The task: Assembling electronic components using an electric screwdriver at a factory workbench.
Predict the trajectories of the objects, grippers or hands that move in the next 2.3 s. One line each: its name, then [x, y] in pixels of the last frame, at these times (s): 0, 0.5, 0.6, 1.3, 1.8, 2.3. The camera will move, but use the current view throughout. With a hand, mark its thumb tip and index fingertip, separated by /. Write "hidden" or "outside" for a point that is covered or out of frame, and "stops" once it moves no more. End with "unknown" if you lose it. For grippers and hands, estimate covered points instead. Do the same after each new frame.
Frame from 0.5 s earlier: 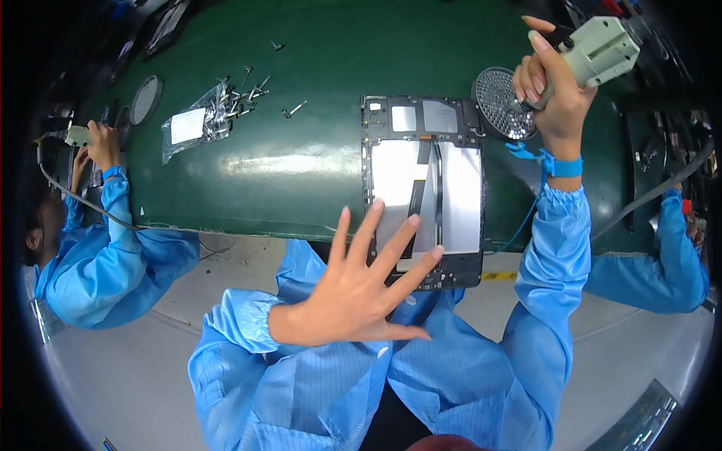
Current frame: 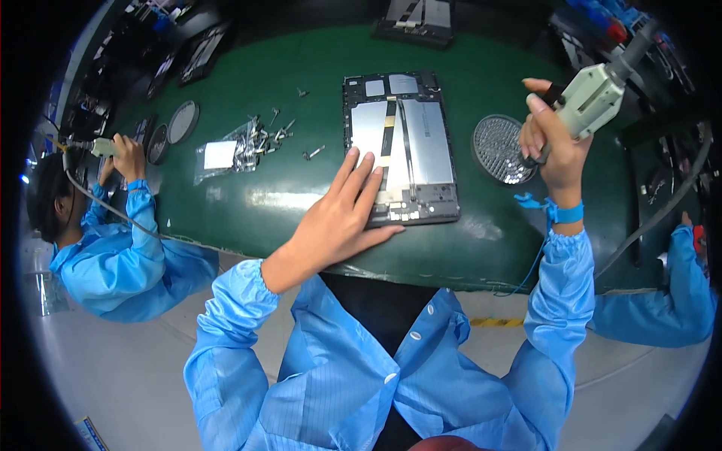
opened tablet with silver battery: [400, 147] [427, 122] [429, 121] [462, 33] [441, 18] [441, 18]
opened tablet with silver battery: [415, 17] [415, 17] [415, 17] [415, 17] [373, 7] [340, 9]
pale green electric screwdriver: [587, 104] [592, 105] [587, 101] [596, 111] [623, 140] [621, 133]
left hand: [396, 229]/[381, 170] [392, 192]/[398, 131] [392, 189]/[400, 128] [445, 61]/[436, 34] [372, 20]/[336, 23] outside/[338, 5]
right hand: [535, 101]/[528, 86] [538, 101]/[533, 86] [533, 100]/[527, 86] [547, 95]/[543, 86] [587, 120]/[581, 111] [582, 117]/[575, 106]

